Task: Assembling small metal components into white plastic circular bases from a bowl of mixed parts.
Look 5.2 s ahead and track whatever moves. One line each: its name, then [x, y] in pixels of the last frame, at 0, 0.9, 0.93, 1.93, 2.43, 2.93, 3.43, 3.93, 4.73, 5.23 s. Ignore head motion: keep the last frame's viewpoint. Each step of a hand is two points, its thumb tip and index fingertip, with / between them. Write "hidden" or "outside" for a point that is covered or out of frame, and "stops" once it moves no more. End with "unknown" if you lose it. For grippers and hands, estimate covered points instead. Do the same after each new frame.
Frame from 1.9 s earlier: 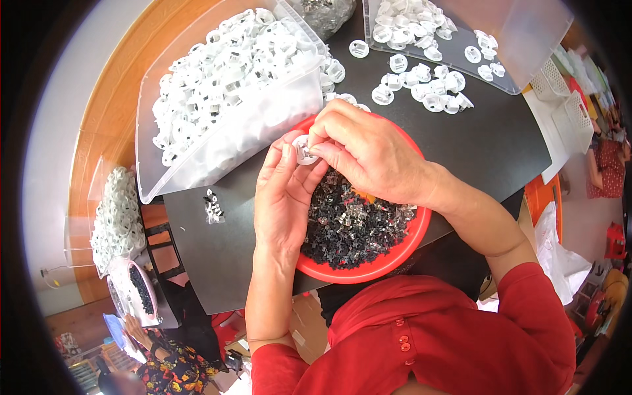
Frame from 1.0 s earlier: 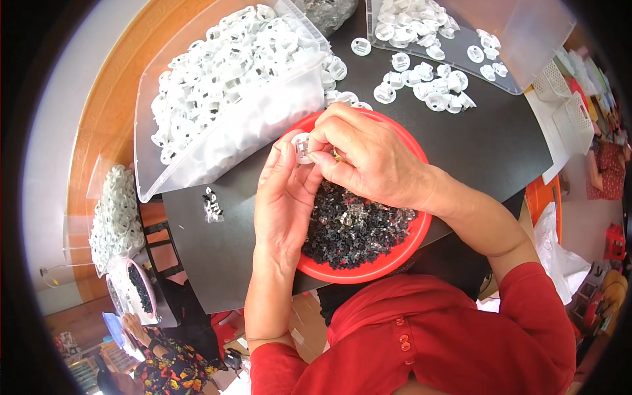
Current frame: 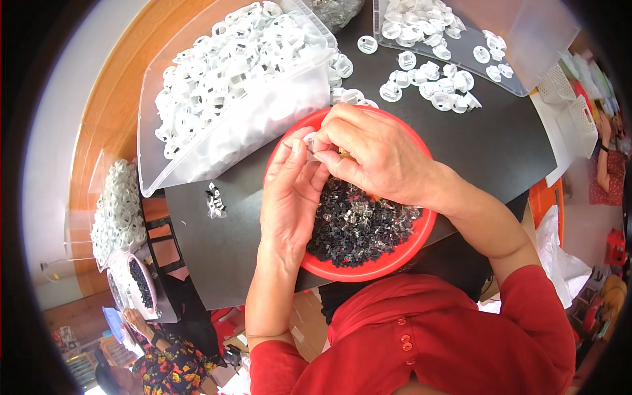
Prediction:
left hand: [296, 140]/[309, 129] [295, 139]/[311, 127] [295, 139]/[311, 127] [289, 136]/[307, 123] [302, 141]/[313, 122] [307, 139]/[316, 123] [311, 141]/[314, 122] [311, 146]/[310, 124] [309, 143]/[313, 122] [313, 148]/[310, 126]
right hand: [326, 152]/[333, 146] [325, 154]/[337, 148] [325, 154]/[336, 148] [327, 139]/[328, 130] [333, 129]/[335, 126] [327, 145]/[335, 140] [328, 146]/[335, 137] [325, 141]/[330, 126] [332, 124]/[326, 121] [325, 134]/[331, 133]

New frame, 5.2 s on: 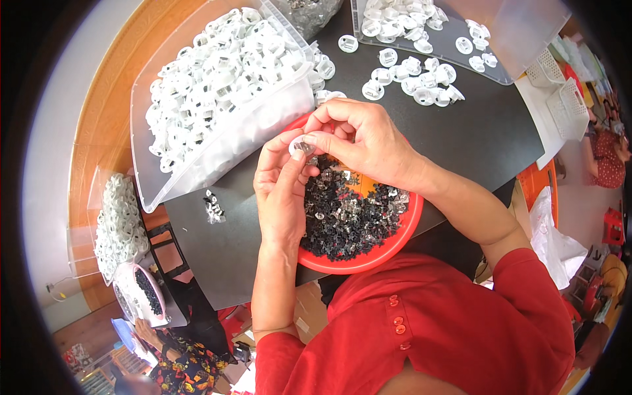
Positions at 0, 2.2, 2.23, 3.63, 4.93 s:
white round plastic base: [301, 147] [302, 145] [302, 145] [304, 147] [328, 161]
left hand: [300, 153]/[297, 132] [296, 149]/[301, 128] [297, 149]/[301, 128] [298, 149]/[303, 129] [322, 179]/[314, 141]
right hand: [310, 139]/[316, 138] [343, 206]/[348, 196] [344, 207]/[348, 197] [332, 214]/[347, 205] [351, 174]/[354, 151]

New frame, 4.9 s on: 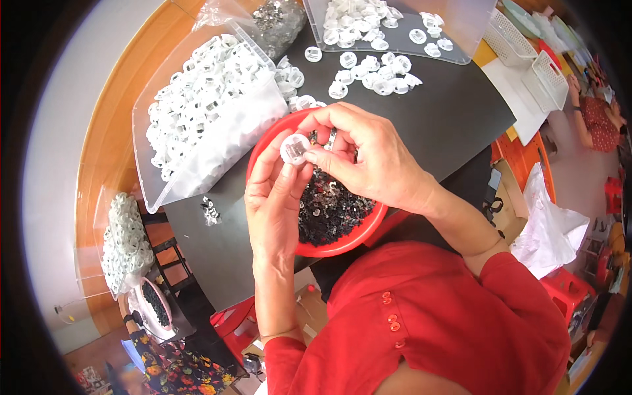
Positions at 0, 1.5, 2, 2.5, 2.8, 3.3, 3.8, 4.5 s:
white round plastic base: [295, 149] [317, 187] [291, 190] [292, 193] [264, 184] [252, 126] [291, 145] [282, 165]
left hand: [292, 165]/[284, 136] [311, 203]/[299, 177] [284, 205]/[273, 177] [268, 210]/[271, 178] [238, 194]/[248, 163] [223, 127]/[247, 103] [268, 142]/[278, 128] [264, 164]/[275, 140]
right hand: [313, 156]/[314, 137] [324, 194]/[325, 178] [312, 137]/[318, 126] [305, 135]/[309, 134] [293, 149]/[299, 144] [269, 109]/[262, 97] [302, 120]/[297, 108] [314, 185]/[322, 170]

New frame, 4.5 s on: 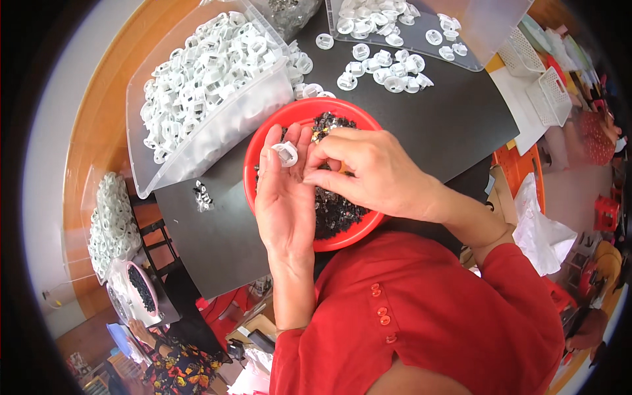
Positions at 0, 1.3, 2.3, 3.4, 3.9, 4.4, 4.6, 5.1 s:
white round plastic base: [285, 154] [267, 168] [301, 168] hidden hidden [327, 170] [320, 168] [315, 168]
small dark metal component: hidden hidden hidden [316, 162] [313, 166] [324, 157] [324, 156] [323, 152]
left hand: [267, 152]/[279, 127] [250, 174]/[257, 139] [289, 166]/[294, 153] [306, 164]/[320, 163] [302, 164]/[319, 161] [308, 164]/[322, 141] [304, 162]/[316, 140] [293, 165]/[310, 140]
right hand: [319, 179]/[329, 163] [339, 131]/[339, 127] [342, 148]/[343, 141] [335, 162]/[339, 155] [331, 166]/[328, 157] [338, 160]/[343, 154] [339, 159]/[345, 153] [339, 156]/[343, 148]

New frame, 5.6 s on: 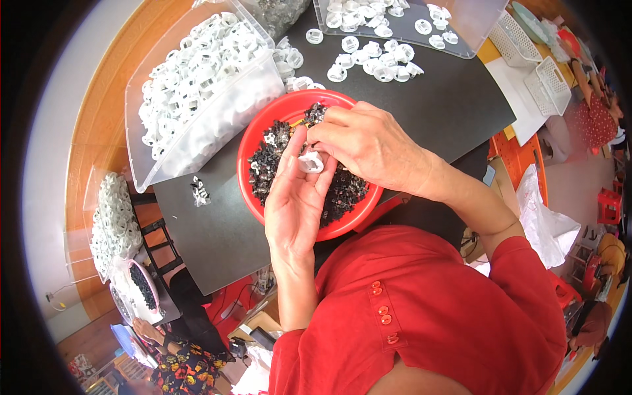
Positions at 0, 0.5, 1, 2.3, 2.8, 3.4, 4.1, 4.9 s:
small dark metal component: [307, 145] [303, 150] [306, 154] hidden [313, 150] [309, 159] hidden hidden
left hand: [287, 157]/[302, 131] [294, 152]/[306, 141] [296, 153]/[308, 158] [293, 152]/[317, 129] [295, 153]/[310, 129] [294, 160]/[307, 135] [304, 165]/[302, 139] [313, 162]/[314, 139]
right hand: [326, 147]/[318, 137] [326, 154]/[313, 142] [323, 155]/[321, 145] [325, 152]/[330, 147] [324, 148]/[322, 148] [322, 164]/[330, 156] [318, 166]/[325, 158] [322, 166]/[322, 160]

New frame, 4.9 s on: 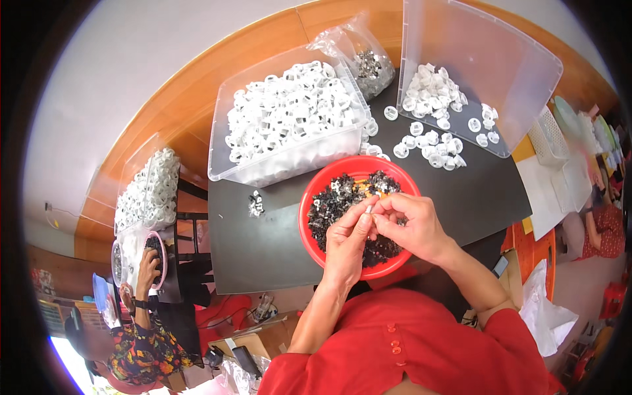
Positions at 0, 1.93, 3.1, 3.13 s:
right hand: [377, 218]/[378, 214] [461, 162]/[457, 158] [471, 152]/[469, 149] [471, 152]/[469, 149]

